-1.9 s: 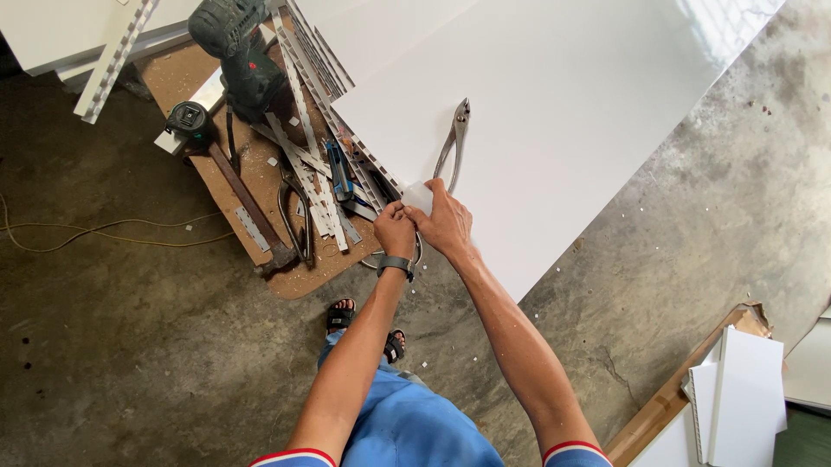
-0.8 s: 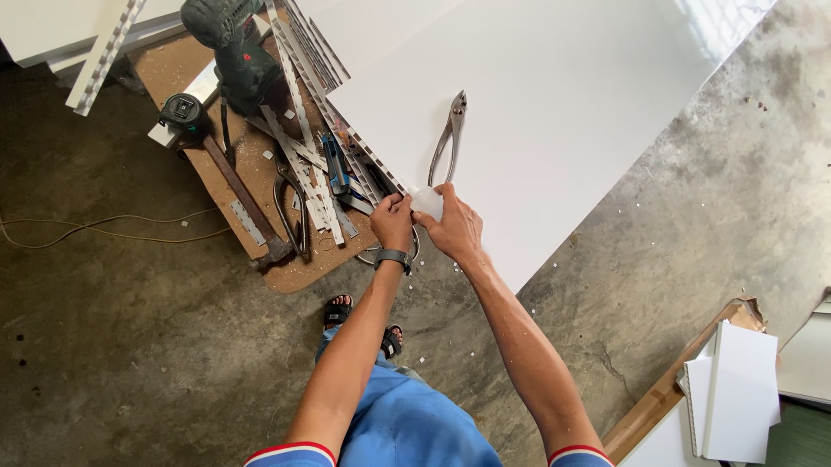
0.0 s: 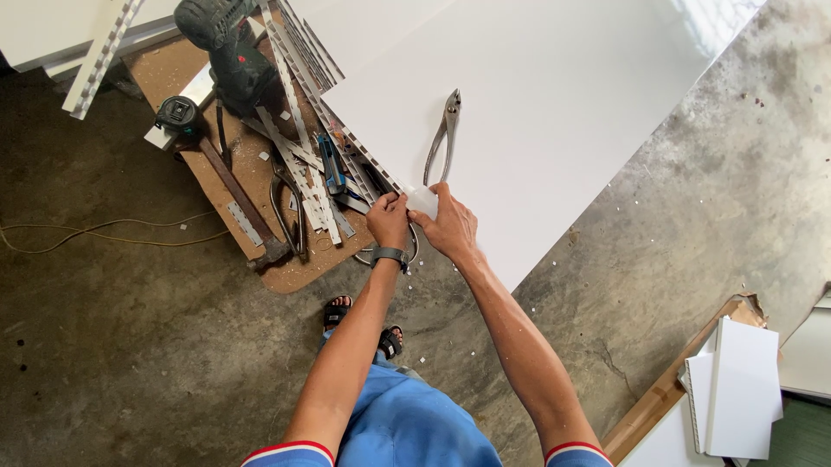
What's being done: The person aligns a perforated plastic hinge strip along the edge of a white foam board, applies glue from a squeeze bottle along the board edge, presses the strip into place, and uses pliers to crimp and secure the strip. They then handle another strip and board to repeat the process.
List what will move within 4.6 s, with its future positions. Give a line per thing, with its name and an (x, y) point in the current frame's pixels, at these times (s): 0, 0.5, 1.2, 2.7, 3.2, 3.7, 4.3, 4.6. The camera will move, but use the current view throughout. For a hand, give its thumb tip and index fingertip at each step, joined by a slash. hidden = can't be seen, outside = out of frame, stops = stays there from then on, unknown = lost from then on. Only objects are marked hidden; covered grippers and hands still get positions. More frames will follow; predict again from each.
translucent glue squeeze bottle: (422, 201) (430, 207) (431, 211) (437, 218) (434, 218) (437, 222) (442, 230) (443, 229)
right hand: (409, 214)/(431, 192) (418, 221)/(440, 197) (418, 223)/(440, 201) (424, 230)/(445, 209) (420, 229)/(443, 209) (424, 234)/(445, 211) (429, 241)/(450, 219) (429, 240)/(450, 220)

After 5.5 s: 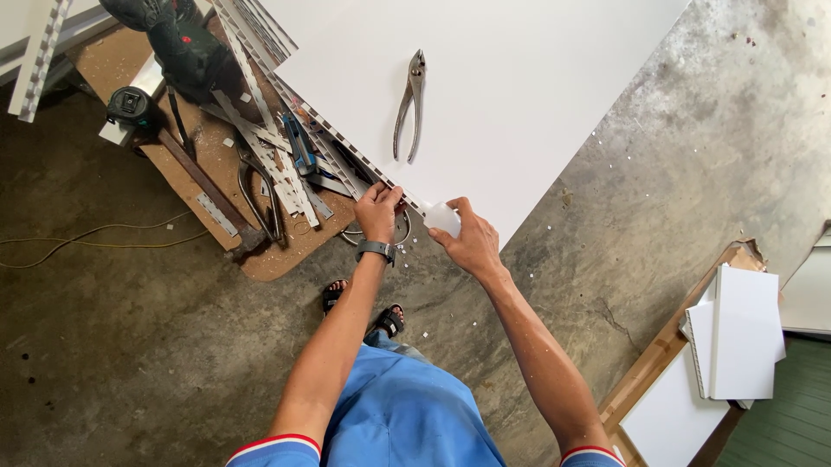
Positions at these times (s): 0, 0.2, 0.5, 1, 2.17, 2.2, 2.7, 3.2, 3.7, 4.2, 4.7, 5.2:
translucent glue squeeze bottle: (443, 219) (444, 221) (441, 220) (440, 219) (448, 230) (448, 230) (449, 233) (457, 244) (456, 242) (458, 244) (463, 252) (464, 253)
perforated white plastic edge strip: (387, 182) (387, 181) (386, 183) (386, 182) (380, 179) (380, 179) (378, 180) (376, 180) (372, 175) stops
left hand: (397, 188)/(392, 181) (400, 190)/(392, 180) (400, 192)/(389, 177) (400, 191)/(387, 175) (382, 198)/(378, 174) (382, 198)/(378, 174) (378, 199)/(373, 177) (375, 195)/(376, 176) (389, 179)/(386, 180) (389, 180)/(384, 182) stops
right hand: (429, 233)/(448, 209) (429, 235)/(450, 210) (427, 233)/(448, 209) (427, 232)/(446, 209) (434, 245)/(454, 220) (435, 245)/(455, 220) (436, 246)/(457, 221) (444, 257)/(466, 230) (444, 255)/(465, 232) (446, 258)/(466, 233) (452, 266)/(472, 240) (453, 265)/(472, 242)

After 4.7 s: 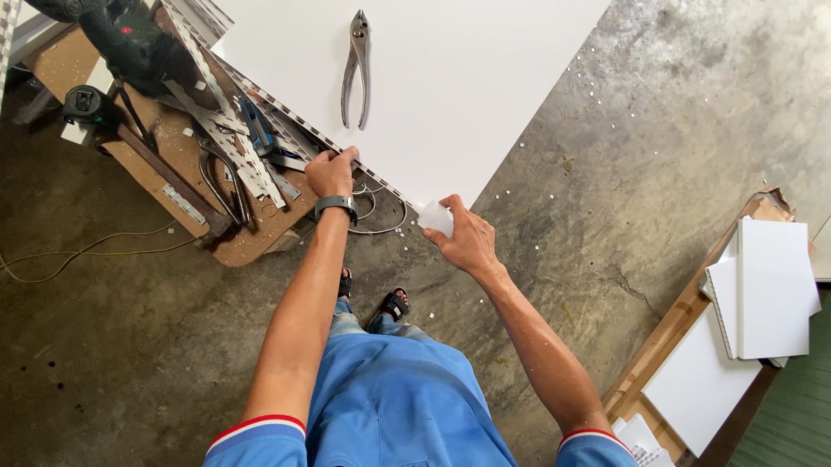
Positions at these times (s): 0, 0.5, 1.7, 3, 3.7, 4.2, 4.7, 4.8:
translucent glue squeeze bottle: (435, 218) (436, 219) (447, 230) (455, 237) (461, 242) stops
left hand: (352, 150)/(348, 160) (352, 151)/(348, 161) (350, 153)/(345, 164) (345, 148)/(341, 161) (343, 146)/(338, 162) stops
right hand: (424, 233)/(444, 205) (425, 232)/(443, 207) (436, 242)/(455, 218) (443, 250)/(460, 227) (447, 256)/(465, 230) (452, 259)/(469, 236) stops

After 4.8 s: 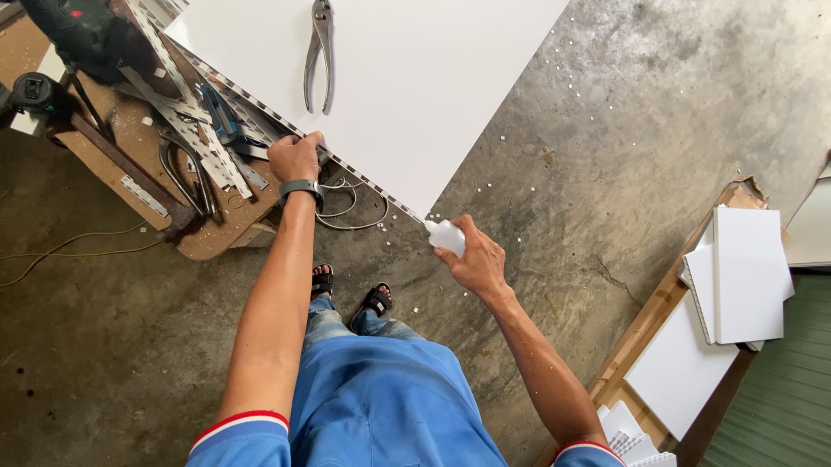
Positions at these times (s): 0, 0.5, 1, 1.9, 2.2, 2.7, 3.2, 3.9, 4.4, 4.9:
translucent glue squeeze bottle: (447, 237) (456, 246) (454, 246) (462, 251) (461, 251) (465, 254) (467, 253) (450, 226) (148, 129) (144, 99)
perforated white plastic edge strip: (299, 132) (294, 132) (292, 130) (287, 126) (286, 124) (285, 125) (285, 127) (301, 127) (326, 143) (326, 133)
left hand: (317, 136)/(311, 153) (313, 135)/(309, 149) (310, 134)/(309, 147) (306, 128)/(304, 144) (305, 128)/(305, 142) (304, 128)/(304, 140) (303, 130)/(303, 143) (315, 129)/(313, 142) (333, 138)/(326, 148) (334, 129)/(328, 143)
right hand: (434, 252)/(452, 227) (443, 261)/(461, 234) (441, 260)/(459, 235) (448, 265)/(466, 241) (449, 265)/(467, 241) (451, 268)/(468, 243) (453, 268)/(470, 242) (438, 245)/(455, 210) (142, 152)/(148, 105) (149, 114)/(155, 70)

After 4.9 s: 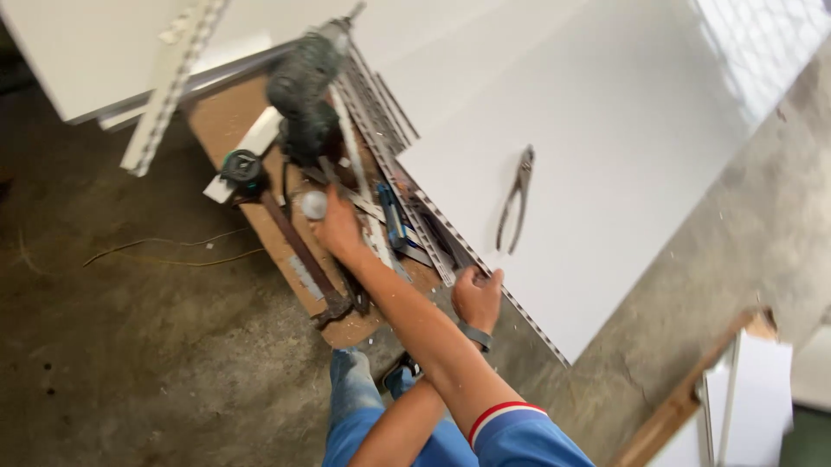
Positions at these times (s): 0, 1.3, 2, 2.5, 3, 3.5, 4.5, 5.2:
translucent glue squeeze bottle: (314, 205) (316, 232) stops
perforated white plastic edge strip: (488, 271) (483, 273) (481, 283) (477, 275) (477, 287) (472, 275) stops
left hand: (500, 271)/(487, 279) (481, 277)/(482, 279) (416, 226)/(410, 207) (418, 219)/(416, 208) (399, 235)/(395, 226) (411, 221)/(410, 209) (435, 234)/(412, 208) (454, 254)/(468, 252)
right hand: (315, 219)/(331, 183) (563, 356)/(571, 351) (565, 360)/(573, 355) (560, 360)/(571, 357) (558, 357)/(569, 353) (558, 358)/(569, 354) (563, 360)/(575, 359) (562, 364)/(571, 366)

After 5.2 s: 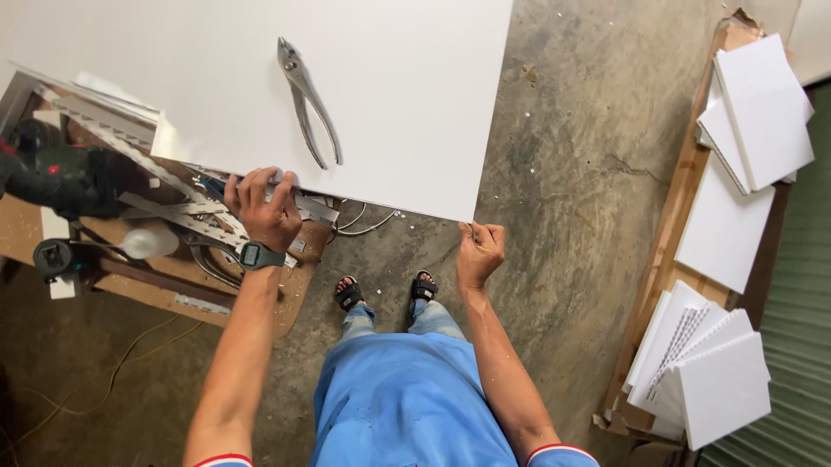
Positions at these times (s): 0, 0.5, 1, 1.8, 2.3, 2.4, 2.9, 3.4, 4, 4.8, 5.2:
left hand: (284, 186)/(291, 176) (308, 195)/(300, 175) (309, 194)/(300, 178) (315, 196)/(302, 184) (314, 195)/(305, 175) (331, 198)/(317, 174) (357, 199)/(333, 176) (344, 202)/(321, 168) (334, 197)/(302, 169) (253, 185)/(222, 147) (251, 179)/(220, 145)
right hand: (460, 223)/(470, 220) (460, 224)/(467, 225) (459, 225)/(465, 223) (434, 220)/(483, 177) (405, 206)/(436, 166) (403, 207)/(435, 168) (375, 208)/(412, 170) (375, 209)/(407, 173) (343, 206)/(365, 165) (343, 199)/(368, 161) (343, 198)/(366, 160)

